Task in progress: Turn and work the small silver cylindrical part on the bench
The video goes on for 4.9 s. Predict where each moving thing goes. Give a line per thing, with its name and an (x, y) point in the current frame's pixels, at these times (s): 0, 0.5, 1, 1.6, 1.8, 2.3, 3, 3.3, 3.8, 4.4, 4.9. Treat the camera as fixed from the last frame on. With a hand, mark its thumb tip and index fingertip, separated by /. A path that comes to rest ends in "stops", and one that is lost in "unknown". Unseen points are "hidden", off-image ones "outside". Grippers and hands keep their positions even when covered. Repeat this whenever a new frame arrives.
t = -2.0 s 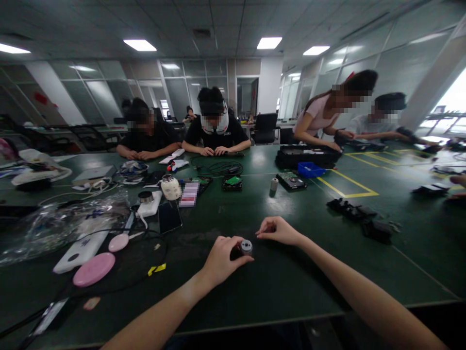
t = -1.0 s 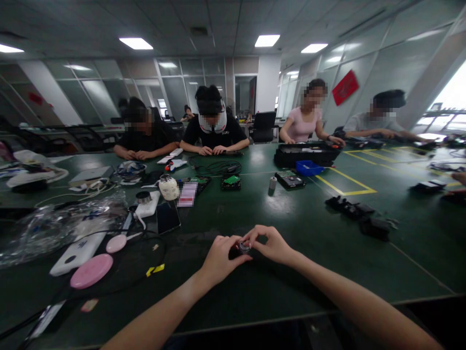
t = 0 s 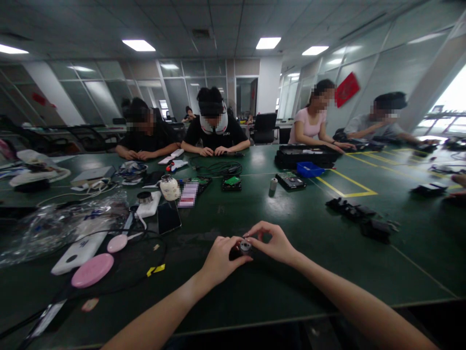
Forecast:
left hand: (252, 259)/(246, 245) (252, 261)/(246, 245) (250, 260)/(245, 244) (250, 261)/(245, 241) (247, 252)/(246, 241) (246, 242)/(249, 241) (224, 238)/(223, 228) (233, 237)/(231, 234) (245, 242)/(242, 238) (248, 242)/(241, 236) (239, 233)/(240, 232)
right hand: (249, 239)/(248, 235) (263, 248)/(259, 241) (248, 242)/(248, 239) (250, 233)/(250, 228) (253, 243)/(247, 228) (242, 261)/(237, 247) stops

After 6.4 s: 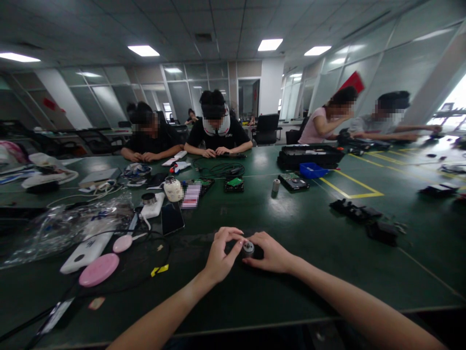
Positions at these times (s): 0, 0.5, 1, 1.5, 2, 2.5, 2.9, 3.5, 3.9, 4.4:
left hand: (242, 242)/(246, 238) (244, 245)/(248, 241) (245, 247)/(251, 241) (232, 230)/(227, 227) (229, 237)/(227, 231) (247, 244)/(245, 239) (248, 245)/(246, 240) (242, 239)/(250, 239) (243, 241)/(251, 238) (246, 243)/(253, 240)

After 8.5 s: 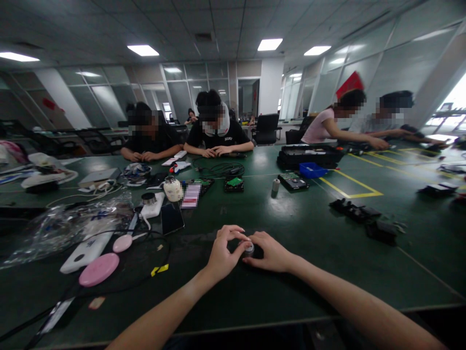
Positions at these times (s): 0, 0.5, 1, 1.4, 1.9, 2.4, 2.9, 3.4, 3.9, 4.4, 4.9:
left hand: (247, 241)/(245, 237) (229, 238)/(226, 229) (242, 240)/(242, 237) (247, 244)/(249, 241) (251, 259)/(244, 231) (250, 260)/(249, 238) (250, 259)/(250, 243) stops
right hand: (246, 262)/(243, 247) (247, 263)/(241, 246) (246, 264)/(243, 247) (246, 263)/(242, 246) (257, 252)/(250, 237) (256, 241)/(252, 233) (248, 248)/(247, 241) (265, 244)/(270, 239) (263, 241)/(268, 238) (251, 244)/(257, 248) (252, 238)/(252, 235)

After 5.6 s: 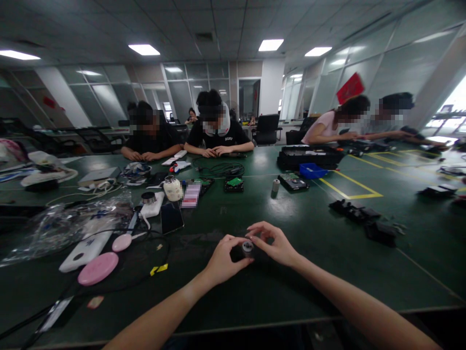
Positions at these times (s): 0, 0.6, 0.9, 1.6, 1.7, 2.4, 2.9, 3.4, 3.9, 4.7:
right hand: (252, 240)/(248, 230) (258, 240)/(258, 235) (265, 247)/(260, 238) (249, 245)/(249, 244) (249, 245)/(248, 245) (249, 247)/(244, 238) (254, 235)/(255, 232) (260, 246)/(256, 239) (251, 239)/(251, 237) (249, 245)/(244, 238)

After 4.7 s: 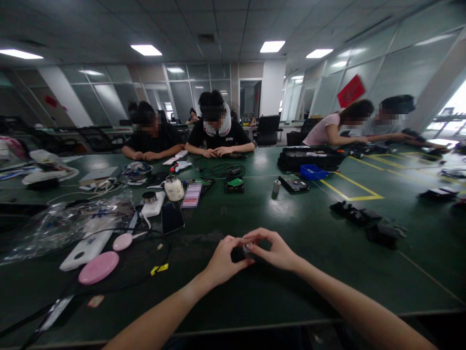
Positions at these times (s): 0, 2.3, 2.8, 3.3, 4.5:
right hand: (251, 246)/(245, 239) (249, 246)/(251, 240) (249, 245)/(249, 241) (251, 251)/(249, 242) (260, 233)/(258, 239)

